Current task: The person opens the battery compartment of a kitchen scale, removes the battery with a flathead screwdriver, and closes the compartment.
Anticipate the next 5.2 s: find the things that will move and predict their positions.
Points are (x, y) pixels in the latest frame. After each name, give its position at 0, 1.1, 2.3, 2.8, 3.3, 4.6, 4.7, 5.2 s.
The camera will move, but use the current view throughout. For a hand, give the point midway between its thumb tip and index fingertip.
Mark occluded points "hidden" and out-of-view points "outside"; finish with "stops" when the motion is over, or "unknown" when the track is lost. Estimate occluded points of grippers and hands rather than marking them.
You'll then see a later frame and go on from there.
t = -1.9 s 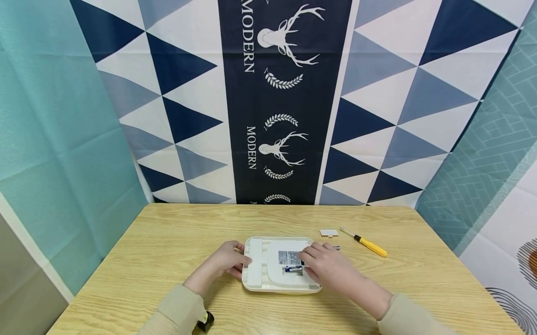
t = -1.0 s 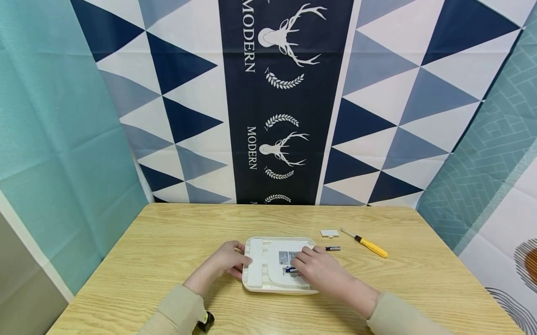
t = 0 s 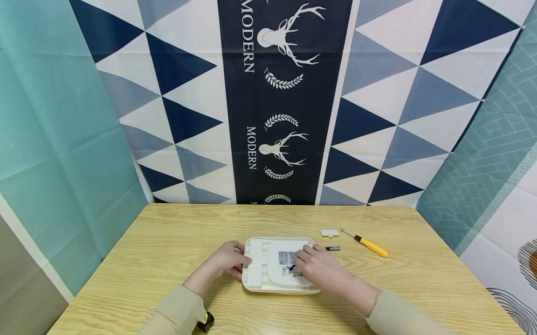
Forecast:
small dark blue and silver battery: (293, 267) (308, 260) (330, 254) stops
right hand: (307, 264) (325, 259) (344, 250) (345, 252) (346, 252) (346, 241) (346, 240) (344, 236)

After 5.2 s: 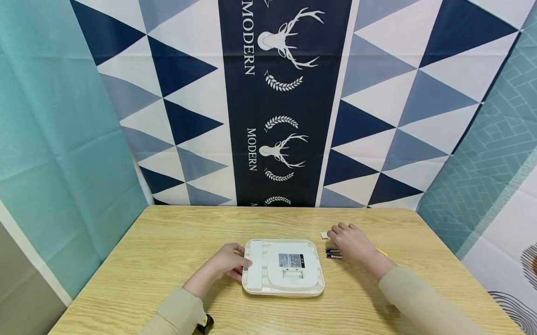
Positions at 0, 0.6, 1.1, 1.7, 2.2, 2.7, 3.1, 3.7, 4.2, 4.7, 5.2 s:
white plastic battery cover: (326, 234) (325, 235) (325, 235) (323, 235) hidden hidden hidden hidden hidden hidden (297, 264)
right hand: (344, 238) (343, 237) (341, 236) (340, 235) (341, 231) (341, 231) (338, 229) (330, 232) (321, 242) (316, 250) (310, 259)

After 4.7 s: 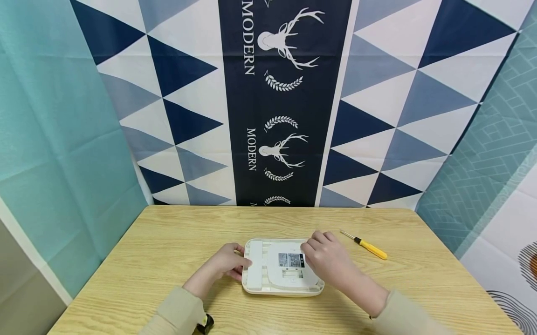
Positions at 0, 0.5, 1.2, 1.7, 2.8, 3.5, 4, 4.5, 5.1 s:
white plastic battery cover: hidden (297, 263) (291, 270) (290, 271) (288, 272) (288, 273) (287, 273) (292, 274) (292, 274)
right hand: (316, 250) (310, 259) (305, 267) (305, 266) (303, 275) (303, 281) (304, 282) (314, 277) (324, 259)

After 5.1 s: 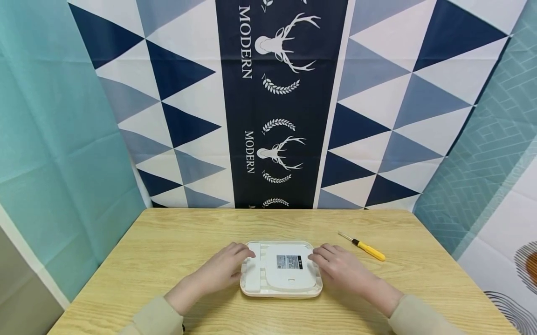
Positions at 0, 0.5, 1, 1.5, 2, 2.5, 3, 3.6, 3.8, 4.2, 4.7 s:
yellow and white kitchen scale: (281, 269) (281, 268) (281, 269) (281, 269) (283, 268) (283, 265) (284, 258) (284, 252) (283, 247) stops
left hand: (256, 264) (256, 273) (259, 272) (258, 273) (258, 273) (257, 267) (256, 258) (256, 246) (254, 240) (251, 230) (250, 230)
right hand: (322, 260) (323, 265) (322, 270) (322, 270) (323, 269) (326, 267) (326, 259) (328, 254) (327, 251) (330, 249) (330, 244)

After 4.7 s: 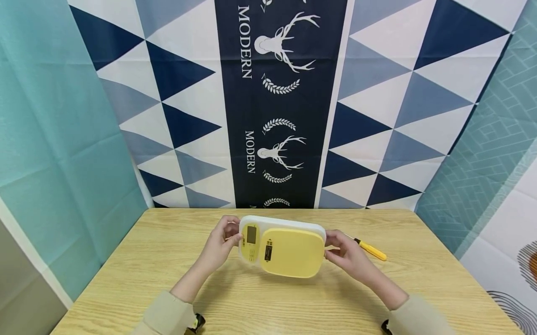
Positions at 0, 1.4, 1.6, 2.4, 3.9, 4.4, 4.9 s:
yellow and white kitchen scale: (282, 247) (278, 263) (278, 265) (279, 269) stops
left hand: (250, 230) (250, 247) (251, 250) (252, 256) (253, 249) stops
right hand: (330, 244) (323, 248) (322, 251) (323, 261) (330, 294) (326, 295) (326, 288)

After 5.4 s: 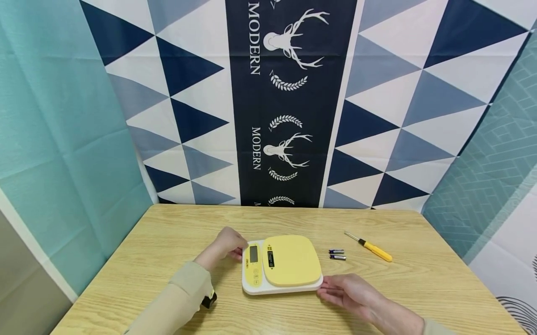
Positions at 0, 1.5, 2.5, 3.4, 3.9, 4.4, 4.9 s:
yellow and white kitchen scale: (282, 265) (281, 251) (281, 255) (284, 257) (285, 263) (287, 265) (287, 266)
left hand: (255, 247) (251, 248) (253, 264) (260, 277) (263, 291) (267, 296) (266, 297)
right hand: (332, 282) (334, 245) (328, 235) (323, 231) (319, 234) (315, 236) (315, 238)

